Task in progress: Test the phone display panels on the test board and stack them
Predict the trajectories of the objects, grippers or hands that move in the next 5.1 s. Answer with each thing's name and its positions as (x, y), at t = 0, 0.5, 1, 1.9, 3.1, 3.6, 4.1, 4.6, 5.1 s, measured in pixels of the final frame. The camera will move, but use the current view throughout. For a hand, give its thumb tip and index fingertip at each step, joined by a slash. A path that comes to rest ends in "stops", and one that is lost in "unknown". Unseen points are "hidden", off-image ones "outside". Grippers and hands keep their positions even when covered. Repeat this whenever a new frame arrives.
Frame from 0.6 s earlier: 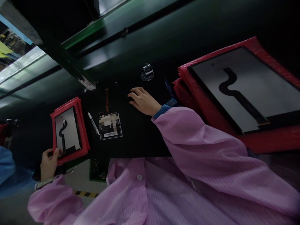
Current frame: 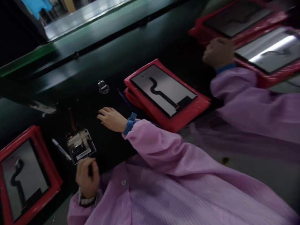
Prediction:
display panel with black flex cable: (163, 89) (161, 89) (152, 111) (114, 128) (111, 124) (113, 123) (116, 127) stops
red bubble sleeve: (167, 95) (165, 95) (152, 117) (112, 137) (111, 128) stops
orange test board ribbon cable: (72, 119) (72, 119) (72, 119) (72, 119) (72, 119) (72, 119) (71, 122) (71, 124) (66, 123)
left hand: (93, 161)/(96, 161) (116, 154)/(120, 152) (145, 133)/(142, 136) (105, 153)/(94, 141) (114, 155)/(111, 145) (111, 155)/(110, 146) (84, 122)/(78, 116) (77, 127)/(65, 120) (67, 120)/(74, 119)
right hand: (101, 122)/(98, 119) (163, 124)/(162, 117) (139, 149)/(134, 148) (137, 132)/(133, 123) (121, 126)/(117, 115) (103, 111)/(100, 107) (105, 121)/(101, 117) (109, 135)/(103, 121) (108, 132)/(101, 121)

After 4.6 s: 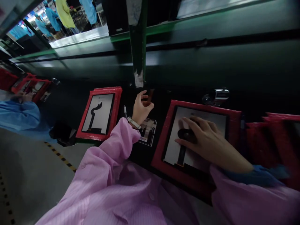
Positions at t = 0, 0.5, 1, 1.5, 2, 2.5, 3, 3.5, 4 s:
display panel with black flex cable: (197, 141) (195, 139) (199, 135) stops
orange test board ribbon cable: (149, 98) (153, 95) (165, 98) (169, 110) (168, 119) (167, 119) (168, 118) (166, 118) (155, 118)
left hand: (151, 104)/(146, 91) (158, 93)/(160, 97) (167, 96)/(167, 102) (174, 110)/(172, 114) (173, 122)/(169, 126) (173, 123)/(170, 127) (175, 125)/(171, 127) (176, 124)/(170, 125) (146, 133)/(150, 130)
right hand: (177, 138)/(180, 119) (180, 134)/(181, 119) (190, 123)/(198, 105) (183, 124)/(182, 132) (178, 126)/(176, 131) (177, 126)/(176, 132) (178, 126)/(176, 131) (176, 127)/(173, 130) (193, 117)/(183, 122)

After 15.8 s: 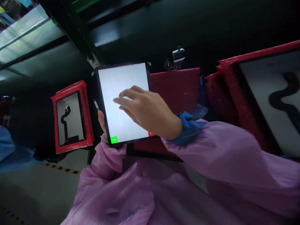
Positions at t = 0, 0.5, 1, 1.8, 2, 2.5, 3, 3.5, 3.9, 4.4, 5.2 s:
display panel with black flex cable: (127, 103) (140, 106) (154, 108) (158, 110) (159, 109) (178, 109) (167, 106) (164, 110) (165, 110) (164, 110) (161, 110)
orange test board ribbon cable: hidden hidden (125, 92) (125, 92) (125, 92) (125, 92) (125, 92) (125, 101) (123, 101) (122, 101) (117, 86)
right hand: (125, 103)/(116, 104) (141, 88)/(128, 73) (145, 52)/(145, 56) (157, 58)/(163, 65) (159, 57)/(162, 64) (194, 64)/(192, 44) (191, 71)/(184, 52) (150, 86)/(147, 88) (138, 111)/(139, 114) (134, 110)/(135, 114) (155, 83)/(154, 88)

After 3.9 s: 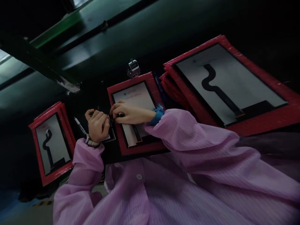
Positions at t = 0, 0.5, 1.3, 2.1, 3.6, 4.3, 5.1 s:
display panel with black flex cable: (136, 114) (136, 114) (136, 114) (139, 114) (49, 143) (45, 147) (45, 147)
red bubble sleeve: (137, 116) (137, 116) (137, 116) (136, 117) (50, 146) (48, 151) (48, 151)
orange test board ribbon cable: (102, 114) (102, 114) (94, 102) stops
left hand: (107, 118)/(109, 122) (109, 120)/(111, 124) (84, 110)/(63, 106) (122, 123)/(125, 111) (38, 154)/(36, 161) (56, 156)/(25, 159) (147, 156)/(153, 146)
right hand: (116, 120)/(118, 122) (113, 120)/(115, 123) (124, 93)/(125, 97) (134, 79)/(124, 76) (130, 75)/(130, 58) (131, 75)/(125, 59) (205, 119)/(205, 116)

